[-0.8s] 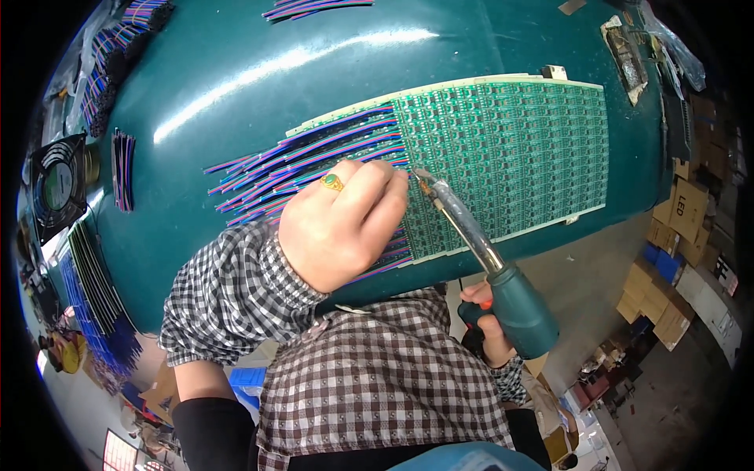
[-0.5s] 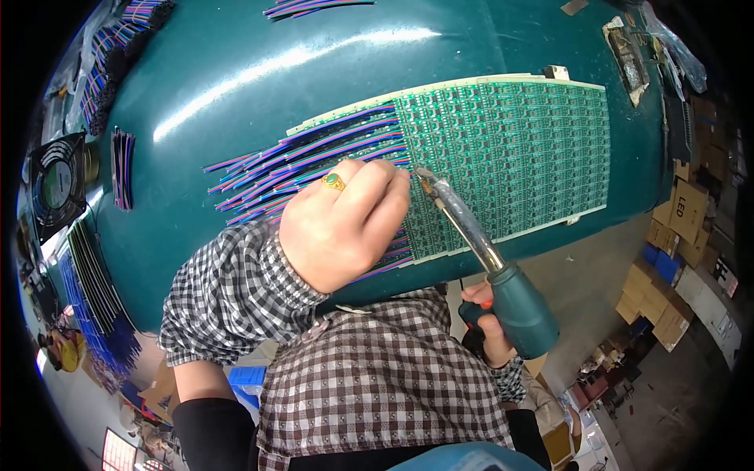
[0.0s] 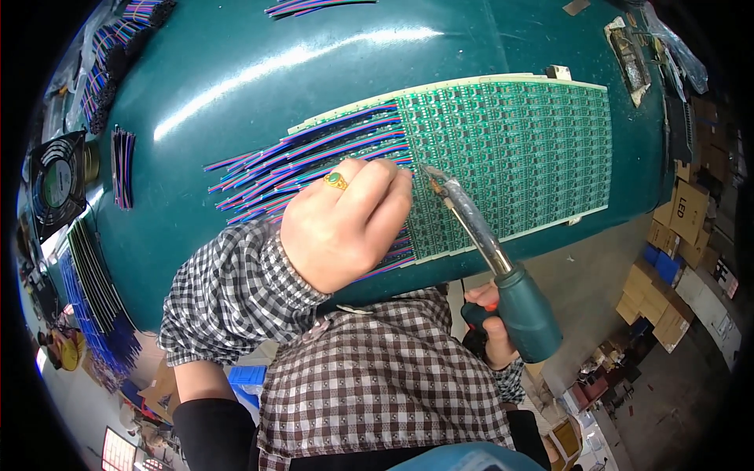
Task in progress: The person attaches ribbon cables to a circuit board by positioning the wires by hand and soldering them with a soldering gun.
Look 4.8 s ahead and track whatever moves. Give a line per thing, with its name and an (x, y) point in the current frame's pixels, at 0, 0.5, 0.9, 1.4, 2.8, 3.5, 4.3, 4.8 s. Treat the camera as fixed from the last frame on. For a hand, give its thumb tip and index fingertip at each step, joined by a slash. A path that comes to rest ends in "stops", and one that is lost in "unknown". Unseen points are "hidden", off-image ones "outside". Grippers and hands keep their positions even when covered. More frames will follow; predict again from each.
green soldering gun: (515, 294) (515, 295) (514, 295) (511, 295) (510, 297) (514, 297) (570, 241) (567, 248)
multicolored ribbon cable: hidden hidden hidden hidden hidden hidden outside (346, 41)
multicolored ribbon cable: hidden hidden hidden hidden hidden hidden (324, 3) (340, 51)
left hand: (375, 206)/(403, 171) (375, 206)/(403, 172) (375, 204)/(404, 170) (377, 202)/(404, 169) (377, 206)/(403, 171) (377, 206)/(406, 170) (284, 25)/(296, 8) (323, 61)/(332, 42)
right hand: (468, 325)/(487, 287) (473, 327)/(492, 286) (473, 326)/(493, 285) (463, 325)/(485, 285) (464, 328)/(486, 289) (471, 328)/(490, 289) (570, 274)/(539, 231) (570, 275)/(540, 238)

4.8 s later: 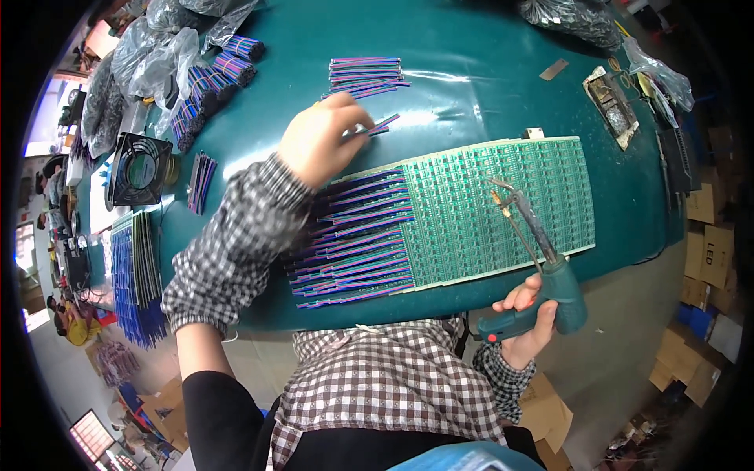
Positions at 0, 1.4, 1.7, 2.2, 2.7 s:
green soldering gun: (554, 283) (548, 284) (550, 287) (548, 299) (524, 325)
multicolored ribbon cable: (377, 126) hidden (349, 67) (410, 214) (413, 225)
multicolored ribbon cable: (372, 133) (385, 128) (332, 141) stops
left hand: (361, 139)/(367, 126) (373, 124)/(366, 118) (342, 82)/(343, 77) (389, 251)/(407, 217) (396, 259)/(411, 228)
right hand: (557, 305)/(531, 278) (549, 307)/(525, 282) (550, 310)/(526, 284) (544, 326)/(523, 296) (500, 351)/(498, 319)

